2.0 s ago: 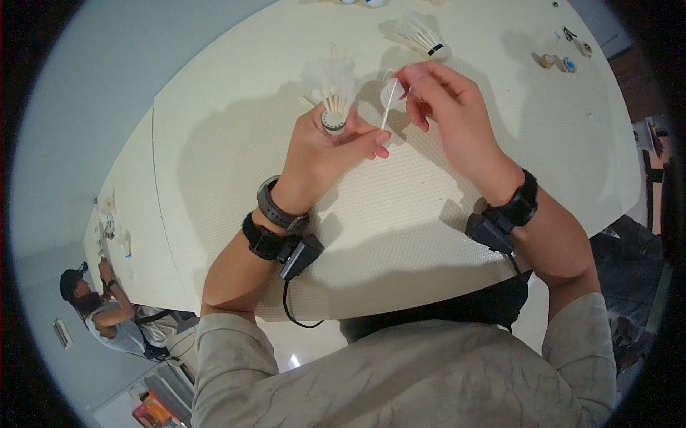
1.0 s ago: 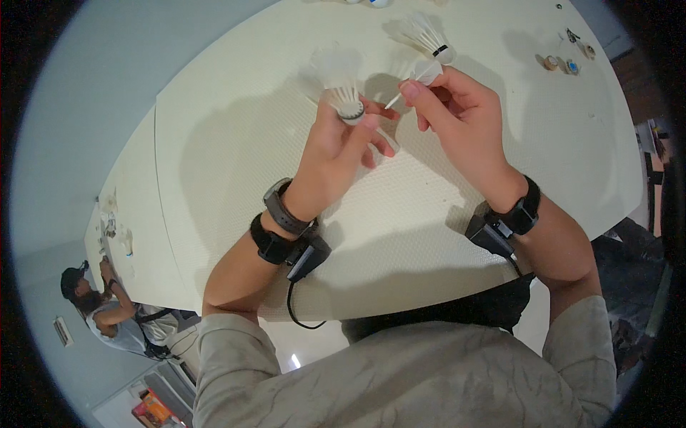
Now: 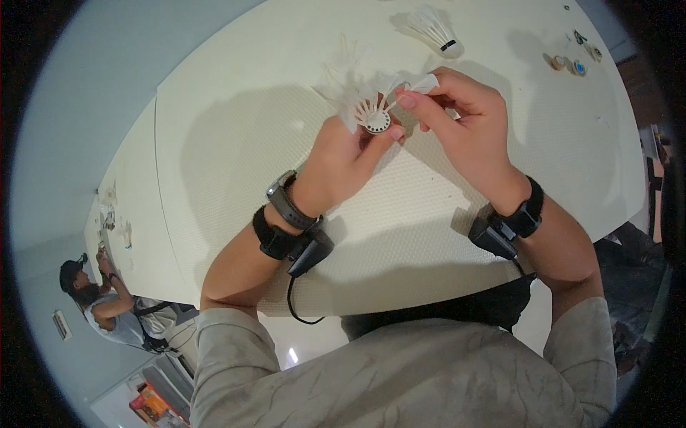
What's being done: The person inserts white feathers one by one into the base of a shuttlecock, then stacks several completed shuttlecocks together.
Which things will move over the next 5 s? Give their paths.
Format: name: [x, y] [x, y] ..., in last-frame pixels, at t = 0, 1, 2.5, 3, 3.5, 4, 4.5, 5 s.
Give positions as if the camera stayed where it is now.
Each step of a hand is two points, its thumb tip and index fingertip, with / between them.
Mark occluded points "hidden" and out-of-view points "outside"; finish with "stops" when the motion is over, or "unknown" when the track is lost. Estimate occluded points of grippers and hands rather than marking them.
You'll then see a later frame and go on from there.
partly feathered shuttlecock with black band: [372, 113] [376, 116] [302, 80] [320, 79] [319, 88] [327, 98] [326, 100] [341, 102]
white feather: hidden hidden hidden hidden [405, 100] [411, 90] [414, 83] [435, 66]
left hand: [394, 131]/[394, 115] [394, 135]/[382, 109] [324, 99]/[318, 88] [325, 95]/[327, 81] [379, 107]/[366, 102] [383, 116]/[369, 110] [383, 119]/[366, 109] [383, 115]/[378, 104]
right hand: [402, 101]/[412, 106] [392, 116]/[408, 119] [401, 96]/[392, 77] [402, 101]/[392, 85] [389, 109]/[387, 111] [410, 89]/[407, 93] [403, 95]/[405, 106] [416, 81]/[411, 92]

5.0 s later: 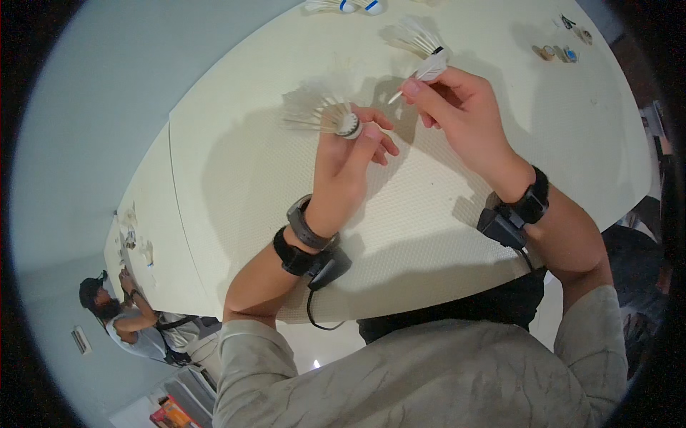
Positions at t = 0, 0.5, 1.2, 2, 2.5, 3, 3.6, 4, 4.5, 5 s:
partly feathered shuttlecock with black band: [337, 120] [370, 131] [370, 132] [373, 126] [382, 129] [308, 93] [280, 84] [317, 102] [324, 112] [322, 114]
white feather: [419, 76] [423, 123] [410, 136] [402, 100] [396, 106] hidden hidden hidden hidden hidden
white feather: hidden hidden hidden hidden hidden hidden [346, 82] [395, 93] [395, 98] [398, 100]
left hand: [376, 128]/[371, 118] [393, 137]/[390, 128] [387, 138]/[387, 127] [392, 142]/[381, 125] [387, 151]/[379, 126] [335, 107]/[328, 94] [312, 96]/[304, 86] [369, 120]/[357, 112] [379, 131]/[364, 124] [382, 134]/[359, 121]
right hand: [402, 93]/[401, 103] [407, 126]/[400, 116] [407, 129]/[394, 123] [391, 119]/[403, 123] [394, 126]/[405, 125] [402, 99]/[400, 98] [401, 98]/[394, 93] [386, 111]/[392, 121] [422, 66]/[409, 74] [398, 100]/[398, 109]

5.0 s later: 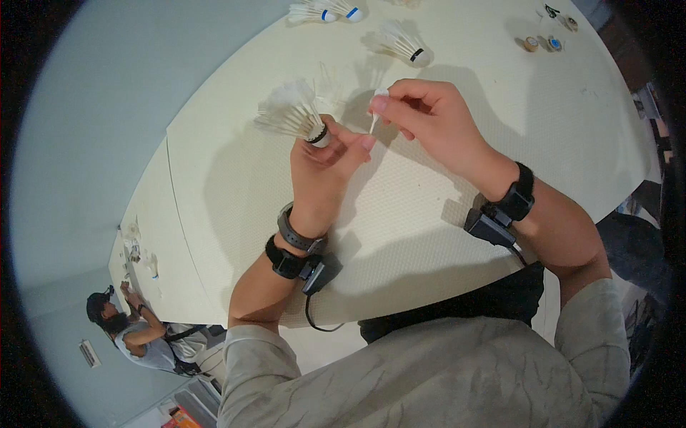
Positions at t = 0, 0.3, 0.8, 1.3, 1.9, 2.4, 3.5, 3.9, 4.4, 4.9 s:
partly feathered shuttlecock with black band: [307, 126] [309, 127] [302, 129] [346, 142] [356, 150] [359, 152] [360, 149] [365, 149] [359, 147] [292, 102]
white feather: [377, 107] [377, 107] [382, 100] [395, 97] [390, 118] [385, 123] [382, 128] [379, 125] [378, 118] hidden
left hand: [365, 141]/[342, 130] [366, 143]/[344, 131] [358, 138]/[339, 134] [370, 147]/[366, 135] [375, 154]/[368, 137] [379, 152]/[363, 133] [368, 157]/[362, 137] [357, 162]/[361, 136] [354, 159]/[358, 135] [296, 107]/[299, 88]
right hand: [377, 108]/[378, 116] [371, 123]/[371, 128] [373, 122]/[375, 125] [379, 123]/[378, 121] [371, 140]/[380, 137] [372, 145]/[382, 139] [368, 146]/[386, 144] [370, 146]/[390, 149] [367, 142]/[378, 140] [375, 117]/[370, 91]

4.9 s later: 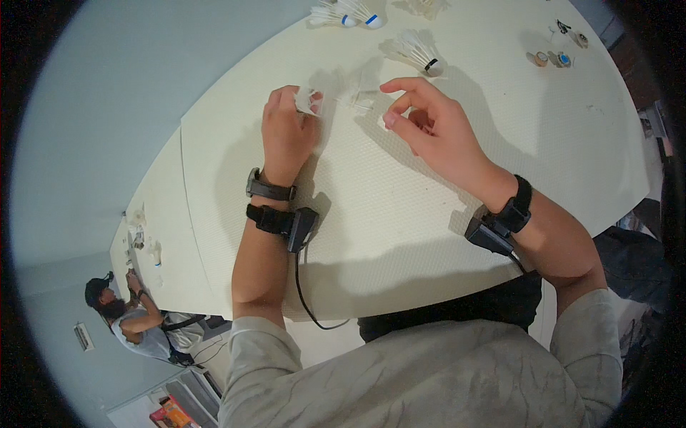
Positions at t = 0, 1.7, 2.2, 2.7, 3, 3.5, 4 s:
partly feathered shuttlecock with black band: [308, 102] [315, 99] [334, 114] [285, 109] [286, 111] [330, 118] [368, 135]
white feather: hidden hidden hidden [362, 108] [367, 118] [411, 91] [406, 108]
left hand: [311, 107]/[315, 89] [319, 112]/[320, 102] [365, 142]/[361, 120] [352, 119]/[327, 101] [350, 121]/[322, 103] [360, 122]/[363, 109] [378, 154]/[377, 125]
right hand: [389, 120]/[385, 96] [384, 135]/[376, 124] [377, 140]/[379, 152] [389, 122]/[381, 120] [383, 130]/[378, 123] [400, 106]/[392, 102] [394, 127]/[398, 119]

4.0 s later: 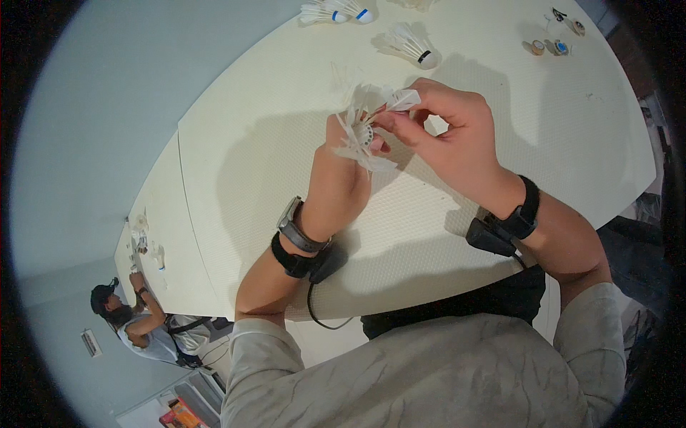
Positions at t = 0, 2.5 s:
partly feathered shuttlecock with black band: [359, 134] [237, 197]
white feather: [396, 104] [343, 247]
left hand: [371, 152]/[368, 123] [312, 252]/[289, 203]
right hand: [384, 124]/[388, 116] [350, 268]/[337, 228]

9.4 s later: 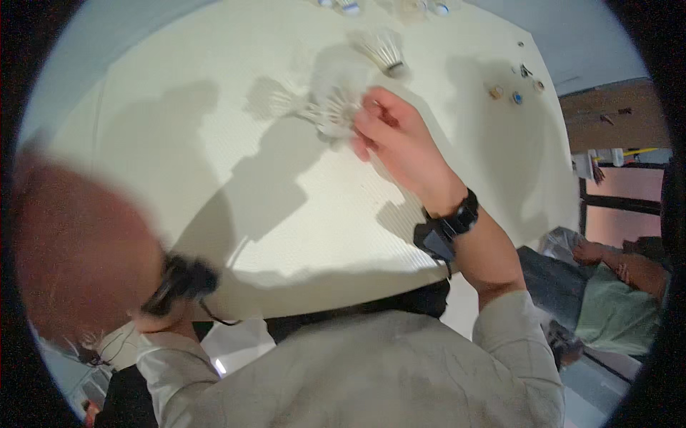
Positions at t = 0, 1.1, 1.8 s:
partly feathered shuttlecock with black band: [337, 111] [284, 75] [286, 99]
right hand: [354, 115]/[347, 103] [354, 107]/[350, 99] [354, 119]/[352, 118]

